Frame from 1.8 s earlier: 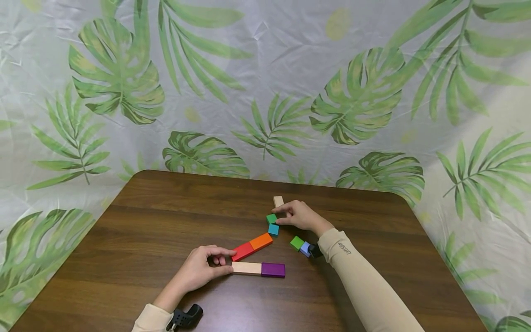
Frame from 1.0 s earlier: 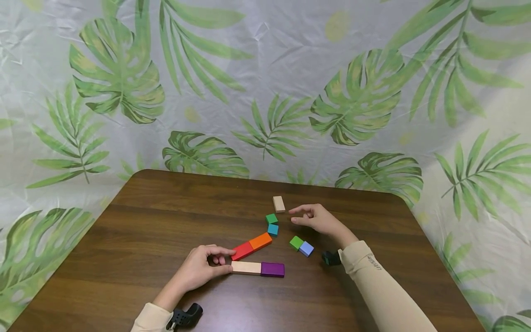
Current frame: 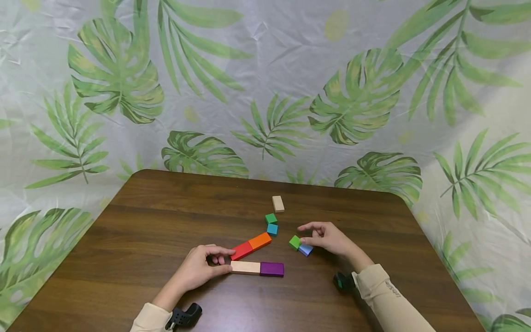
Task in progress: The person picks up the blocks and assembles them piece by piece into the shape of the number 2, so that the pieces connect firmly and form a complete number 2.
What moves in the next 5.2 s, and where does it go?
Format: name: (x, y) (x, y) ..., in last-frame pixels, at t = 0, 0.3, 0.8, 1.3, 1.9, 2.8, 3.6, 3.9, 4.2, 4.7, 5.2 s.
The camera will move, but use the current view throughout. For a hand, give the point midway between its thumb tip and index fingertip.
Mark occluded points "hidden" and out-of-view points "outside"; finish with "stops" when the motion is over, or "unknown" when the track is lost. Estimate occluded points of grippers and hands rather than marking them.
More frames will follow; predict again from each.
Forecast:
light green square block: (295, 242) (295, 242) (296, 242) (296, 242) (296, 238) (296, 229) (296, 226) (296, 226) (296, 227) (287, 218) (274, 206)
right hand: (303, 235) (302, 239) (300, 242) (300, 243) (300, 239) (299, 229) (301, 227) (301, 227) (301, 227) (292, 217) (279, 206)

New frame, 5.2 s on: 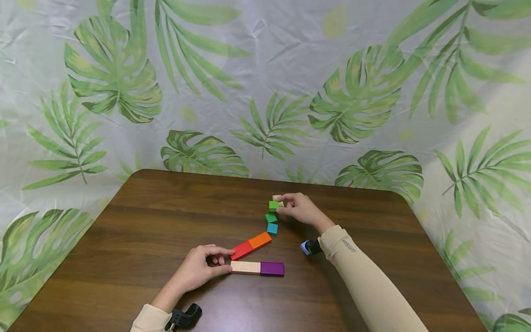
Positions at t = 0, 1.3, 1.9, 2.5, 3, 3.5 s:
light green square block: (274, 206) (264, 206) stops
right hand: (279, 205) (269, 203) stops

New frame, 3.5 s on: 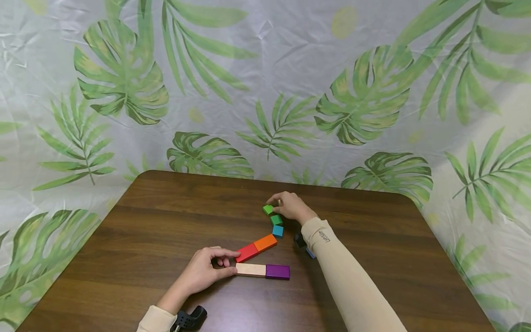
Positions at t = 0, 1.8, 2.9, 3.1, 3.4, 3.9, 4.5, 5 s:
right hand: (274, 206) (272, 208) (277, 202) (283, 199) (288, 203) (289, 206) (292, 208) (295, 209)

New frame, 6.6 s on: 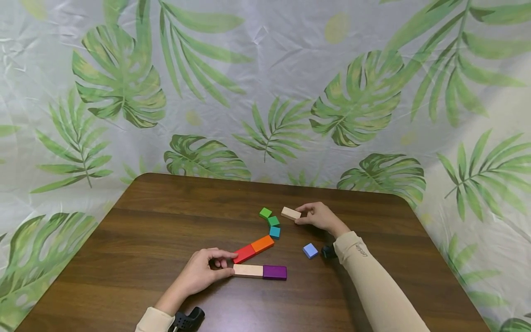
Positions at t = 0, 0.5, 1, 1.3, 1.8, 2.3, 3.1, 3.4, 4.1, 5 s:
short natural wood rectangular block: (291, 214) (291, 214) (288, 210) (279, 206) (260, 207) (247, 212) stops
right hand: (299, 216) (299, 216) (297, 210) (288, 207) (269, 208) (257, 212) (256, 214) (256, 214) (256, 212) (258, 210)

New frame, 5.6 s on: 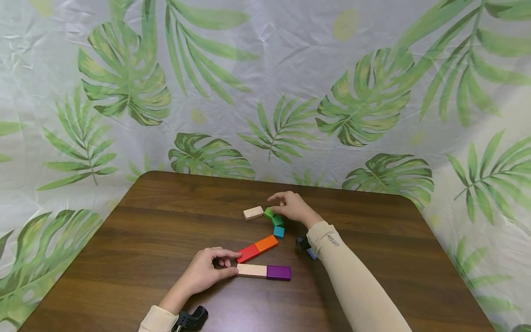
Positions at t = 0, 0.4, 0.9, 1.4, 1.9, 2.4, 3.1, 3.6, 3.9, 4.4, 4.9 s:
right hand: (272, 205) (283, 209) (296, 216) (307, 225) (312, 236) (318, 244) stops

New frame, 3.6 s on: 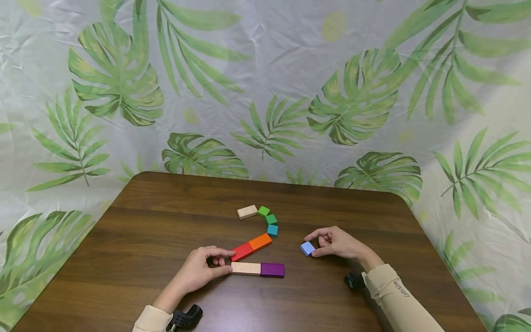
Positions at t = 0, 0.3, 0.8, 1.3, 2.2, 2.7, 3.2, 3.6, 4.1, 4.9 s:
light blue square block: (307, 248) (307, 248) (307, 246) (306, 245) (291, 225) (269, 218) (248, 219) (238, 221) (233, 225) (232, 221)
right hand: (312, 247) (312, 247) (312, 246) (311, 244) (296, 225) (273, 218) (252, 218) (243, 220) (238, 223) (238, 219)

